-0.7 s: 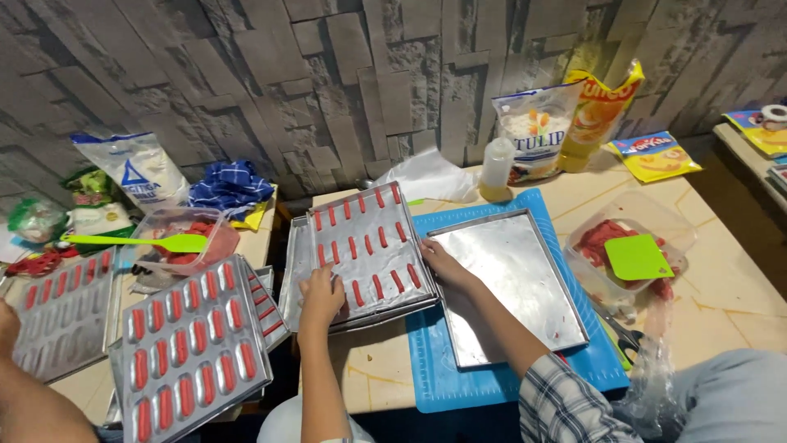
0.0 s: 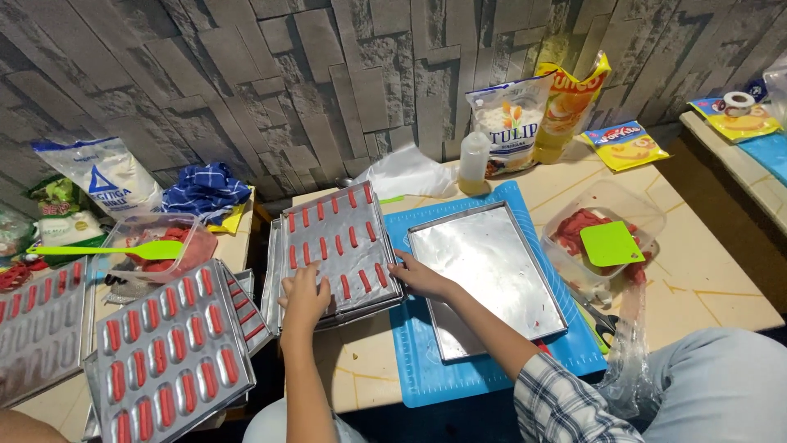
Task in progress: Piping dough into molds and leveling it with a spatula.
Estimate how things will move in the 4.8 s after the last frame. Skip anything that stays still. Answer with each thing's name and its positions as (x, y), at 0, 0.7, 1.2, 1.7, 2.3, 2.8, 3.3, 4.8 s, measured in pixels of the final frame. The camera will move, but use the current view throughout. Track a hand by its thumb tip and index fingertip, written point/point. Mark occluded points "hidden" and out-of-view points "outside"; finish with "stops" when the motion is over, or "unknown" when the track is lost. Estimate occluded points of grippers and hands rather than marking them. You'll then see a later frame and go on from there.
crumpled white tissue: (596, 297) (596, 297) (596, 297) (596, 297) (598, 303) (621, 301) (585, 295) (480, 224)
left hand: (323, 278)/(319, 267) (324, 283)/(324, 269) (462, 360)/(473, 342) (439, 367)/(438, 358) (436, 366)/(438, 345) (438, 368)/(440, 351) (437, 365)/(440, 350) (430, 357)/(427, 324)
right hand: (386, 262)/(396, 251) (477, 320)/(471, 309) (628, 318)/(608, 315) (621, 311)/(602, 306) (610, 306)/(609, 306) (628, 309)/(629, 305) (597, 300)/(591, 292) (489, 234)/(481, 228)

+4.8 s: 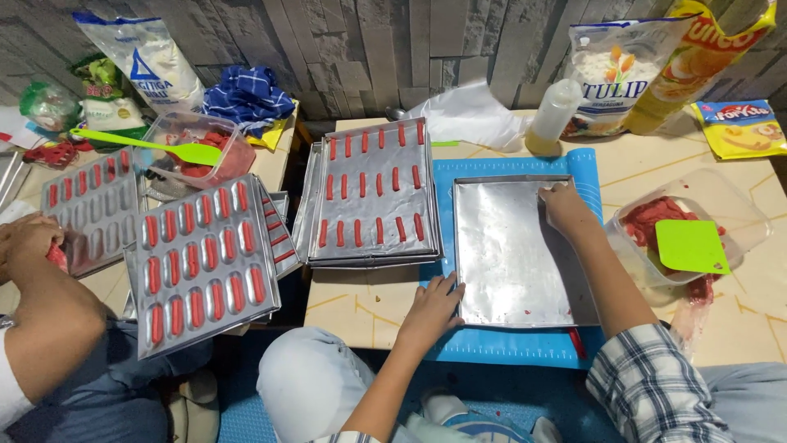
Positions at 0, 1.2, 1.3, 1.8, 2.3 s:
crumpled white tissue: (544, 191) (479, 260) (483, 268) (502, 309) (528, 287)
right hand: (551, 203)/(542, 194) (489, 286)/(472, 267) (483, 295)/(468, 276) (514, 310)/(502, 300) (537, 288)/(525, 266)

